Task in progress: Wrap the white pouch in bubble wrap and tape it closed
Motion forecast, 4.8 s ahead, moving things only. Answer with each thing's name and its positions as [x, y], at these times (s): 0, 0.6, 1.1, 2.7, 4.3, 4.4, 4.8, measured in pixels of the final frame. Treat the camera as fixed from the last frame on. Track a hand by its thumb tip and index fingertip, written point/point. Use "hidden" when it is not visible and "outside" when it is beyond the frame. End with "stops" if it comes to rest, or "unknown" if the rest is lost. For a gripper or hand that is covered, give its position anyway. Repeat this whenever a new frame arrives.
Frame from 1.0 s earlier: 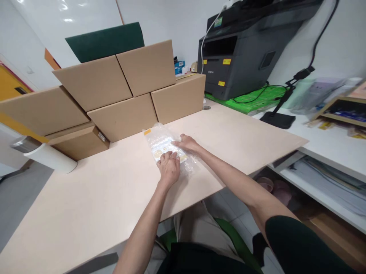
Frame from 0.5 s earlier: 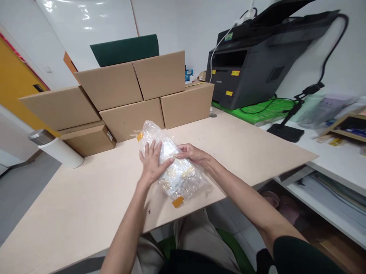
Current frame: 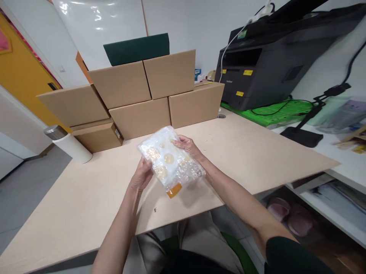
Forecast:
white pouch with yellow dots: [165, 157] [165, 160] [165, 159] [138, 164] [152, 178] stops
bubble wrap sheet with orange tape: [170, 161] [170, 166] [170, 165] [158, 164] [169, 170] stops
left hand: [150, 159]/[155, 148] [159, 157]/[152, 149] [174, 169]/[169, 156] [141, 167]/[127, 156] [107, 209]/[106, 206] [133, 198]/[130, 193] [165, 188]/[157, 176]
right hand: [173, 143]/[173, 141] [171, 150]/[178, 153] [169, 150]/[174, 145] [187, 144]/[186, 140] [197, 148]/[196, 145] stops

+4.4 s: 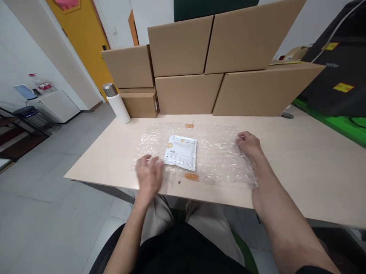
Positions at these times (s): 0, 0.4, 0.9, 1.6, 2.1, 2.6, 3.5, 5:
white pouch with yellow dots: [181, 152] [181, 150] [178, 150] [150, 139] [140, 133] [150, 155] [153, 145] [202, 138]
bubble wrap sheet with orange tape: [194, 153] [194, 153] hidden hidden [190, 157] [193, 155] [188, 149] [203, 136]
left hand: [162, 163]/[159, 158] [191, 166]/[186, 153] [184, 164]/[172, 150] [140, 143]/[141, 141] [129, 142]/[131, 139] [135, 158]/[138, 156] [146, 150]/[151, 155] [203, 134]/[198, 132]

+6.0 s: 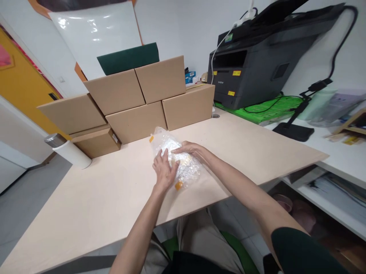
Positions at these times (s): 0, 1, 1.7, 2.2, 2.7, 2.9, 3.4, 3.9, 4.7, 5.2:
white pouch with yellow dots: [172, 156] [149, 162] [150, 156] [153, 152] [155, 154] [154, 155] [151, 155] [156, 153] [151, 143] [135, 152]
bubble wrap sheet with orange tape: [174, 158] [162, 164] [164, 165] [162, 164] [162, 165] [162, 166] [161, 166] [161, 165] [152, 159] [154, 151]
left hand: [176, 160]/[166, 149] [147, 163]/[140, 160] [164, 169]/[158, 157] [161, 169]/[158, 157] [161, 178]/[149, 156] [158, 179]/[148, 156] [152, 177]/[145, 156] [151, 167]/[145, 154] [131, 162]/[130, 157] [122, 168]/[114, 164]
right hand: [171, 154]/[174, 153] [161, 149]/[166, 151] [162, 151]/[162, 146] [165, 147]/[168, 140] [171, 172]/[165, 147] [173, 171]/[166, 148] [173, 169]/[165, 147] [170, 152]/[169, 150] [172, 157]/[174, 153] [177, 146]/[174, 140]

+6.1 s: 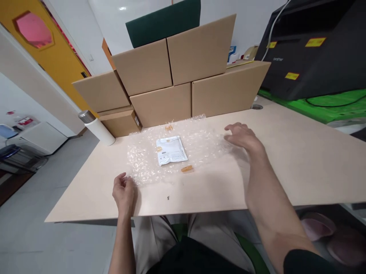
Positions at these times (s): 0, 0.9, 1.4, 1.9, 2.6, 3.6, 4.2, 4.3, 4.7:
white pouch with yellow dots: [172, 150] [153, 158] [147, 161] [148, 157] [118, 172] [117, 178] [112, 180] [115, 179] [126, 163]
bubble wrap sheet with orange tape: [177, 149] [174, 152] [172, 153] [172, 152] [171, 155] [169, 154] [168, 156] [165, 160] [173, 156]
left hand: [130, 178]/[125, 174] [131, 180]/[129, 172] [131, 181]/[128, 173] [130, 181]/[125, 173] [130, 181]/[122, 174] [125, 181]/[118, 176] [124, 180]/[115, 176] [122, 181]/[112, 176] [146, 165]/[137, 154]
right hand: [225, 137]/[221, 134] [178, 160]/[175, 158] [173, 156]/[169, 148] [174, 155]/[172, 153] [152, 154]/[153, 148] [141, 176]/[142, 169] [140, 180]/[140, 180] [141, 178]/[141, 180] [153, 150]/[143, 160]

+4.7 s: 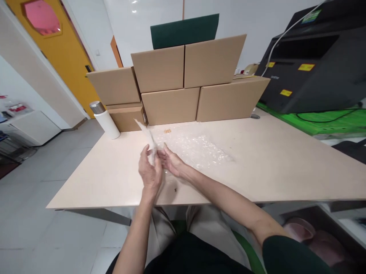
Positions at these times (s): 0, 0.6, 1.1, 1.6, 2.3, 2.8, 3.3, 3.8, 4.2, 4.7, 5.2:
white pouch with yellow dots: [153, 147] [171, 148] [189, 140] [200, 141] [200, 149] [193, 139] [187, 145] [186, 145] [186, 143] [187, 141] [183, 140]
bubble wrap sheet with orange tape: [183, 150] [188, 145] [197, 142] [202, 144] [201, 151] [196, 144] [190, 149] [190, 150] [191, 148] [192, 145] [188, 144]
left hand: [157, 157]/[150, 145] [182, 163]/[178, 156] [191, 143]/[185, 135] [217, 150]/[218, 147] [189, 133]/[188, 129] [166, 136]/[181, 136] [179, 146]/[175, 137] [180, 150]/[185, 142] [185, 153]/[193, 144] [205, 158]/[201, 142] [180, 137]/[175, 129]
right hand: [163, 144]/[153, 152] [177, 147]/[177, 149] [196, 132]/[186, 142] [214, 132]/[212, 140] [207, 147]/[204, 144] [202, 134]/[202, 132] [192, 139]/[199, 136] [191, 138]/[197, 136] [193, 138]/[197, 138] [203, 135]/[202, 136] [196, 143]/[194, 139]

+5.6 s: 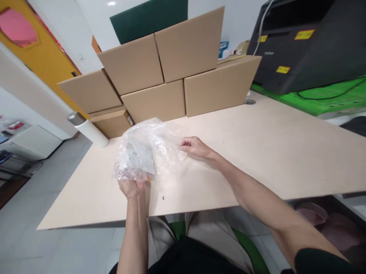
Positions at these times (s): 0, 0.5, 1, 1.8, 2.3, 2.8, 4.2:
white pouch with yellow dots: [140, 157] [147, 161] [147, 161] [158, 158] [142, 162] [129, 171] [146, 155]
bubble wrap sheet with orange tape: [150, 150] [158, 150] [153, 157] [162, 156] [165, 152] [163, 155] [164, 150]
left hand: [124, 165]/[125, 156] [129, 181]/[121, 174] [106, 192]/[81, 193] [146, 162]/[147, 170] [130, 166]/[130, 170] [120, 176]/[117, 178] [148, 155]/[155, 152]
right hand: [178, 148]/[180, 149] [196, 144]/[196, 144] [193, 150]/[200, 144] [200, 150]/[205, 144] [202, 148]/[203, 139] unknown

